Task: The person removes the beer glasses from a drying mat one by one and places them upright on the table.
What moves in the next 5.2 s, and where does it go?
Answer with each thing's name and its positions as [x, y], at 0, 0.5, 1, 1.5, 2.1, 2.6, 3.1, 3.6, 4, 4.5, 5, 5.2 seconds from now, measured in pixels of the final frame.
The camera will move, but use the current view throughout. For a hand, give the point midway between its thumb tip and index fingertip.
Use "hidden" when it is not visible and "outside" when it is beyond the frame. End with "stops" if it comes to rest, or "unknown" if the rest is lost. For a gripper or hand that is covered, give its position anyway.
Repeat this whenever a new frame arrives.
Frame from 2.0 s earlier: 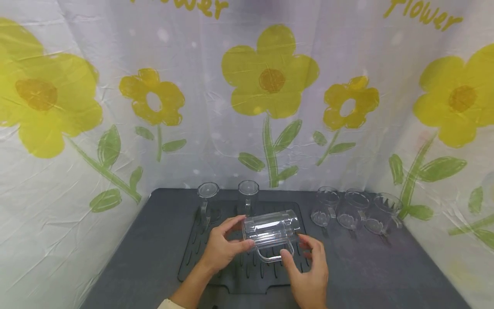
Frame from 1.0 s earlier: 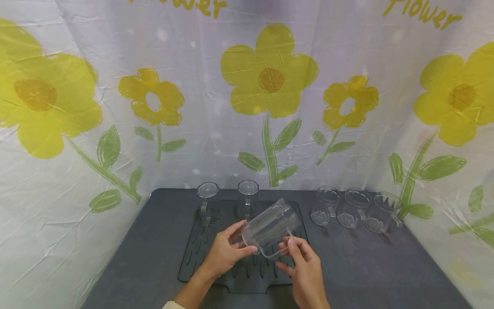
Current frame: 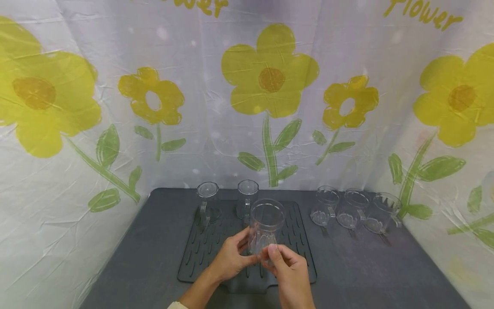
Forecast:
clear beer mug with handle: [266, 227] [269, 225] [280, 224] [298, 221] [324, 221] [339, 225] [339, 233] [337, 237] [336, 242] [336, 248] stops
left hand: [254, 237] [245, 235] [223, 233] [204, 234] [191, 241] [190, 251] [189, 261] unknown
right hand: [262, 246] [266, 248] [279, 245] [298, 243] [325, 240] [340, 245] [339, 250] [340, 255] [339, 259] stops

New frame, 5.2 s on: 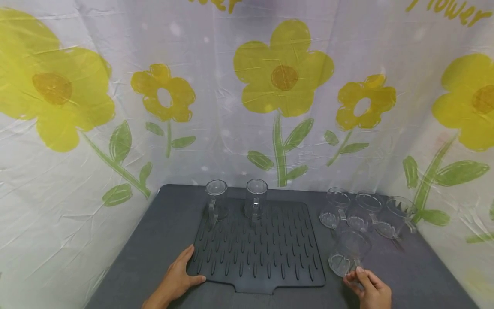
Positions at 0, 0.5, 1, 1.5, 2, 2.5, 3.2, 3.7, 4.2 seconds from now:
right hand: [348, 266] [378, 265] [364, 244] [324, 221] [294, 208] [275, 205] [258, 204] [252, 204] [249, 205]

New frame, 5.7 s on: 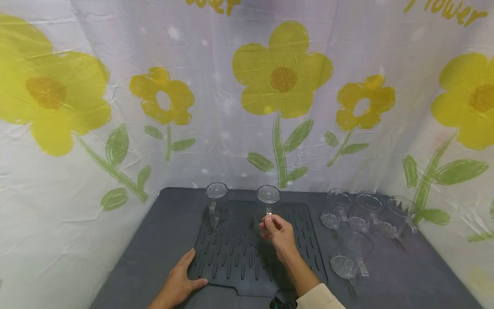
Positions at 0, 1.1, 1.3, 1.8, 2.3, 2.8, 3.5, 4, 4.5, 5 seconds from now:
clear beer mug with handle: [268, 206] [291, 221] [297, 220] [304, 222] [304, 226] [303, 228] [296, 234] [290, 238] [284, 236] [283, 231]
right hand: [260, 219] [284, 243] [287, 243] [290, 248] [288, 254] [283, 257] [278, 264] [274, 268] [286, 252] [289, 251]

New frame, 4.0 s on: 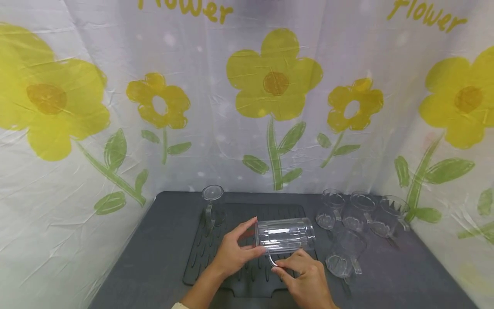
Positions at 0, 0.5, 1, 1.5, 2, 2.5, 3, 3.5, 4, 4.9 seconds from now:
clear beer mug with handle: [284, 235] [278, 234] [277, 229] [277, 226] [273, 227] [273, 229] [277, 225] [292, 222] [315, 220] [356, 220]
left hand: [256, 230] [253, 232] [252, 232] [255, 235] [257, 239] [256, 240] [247, 235] [228, 233] [208, 238] [196, 257]
right hand: [270, 266] [281, 249] [283, 249] [286, 240] [277, 242] [271, 250] [275, 248] [291, 245] [317, 243] [358, 244]

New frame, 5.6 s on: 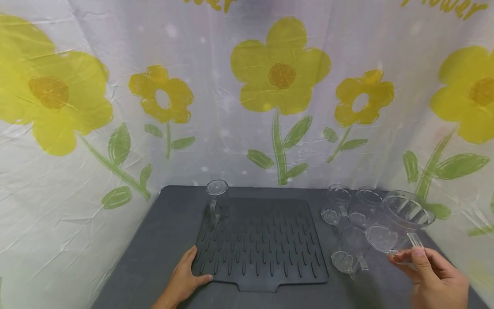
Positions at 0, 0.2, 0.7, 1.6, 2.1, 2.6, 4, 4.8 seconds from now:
clear beer mug with handle: [397, 221] [408, 227] [405, 241] [390, 256] stops
right hand: [402, 247] [413, 249] [410, 258] [398, 271] [397, 271] [417, 265] [417, 243] [336, 216]

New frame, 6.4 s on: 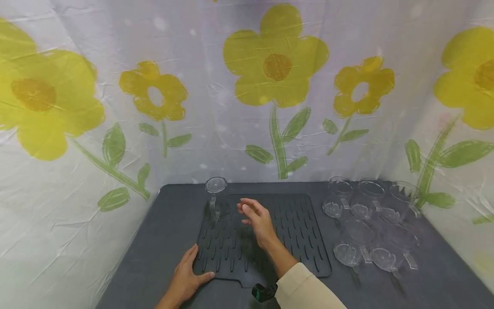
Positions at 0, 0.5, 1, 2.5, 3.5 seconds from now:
right hand: [237, 203] [227, 206] [220, 206] [207, 209] [211, 210]

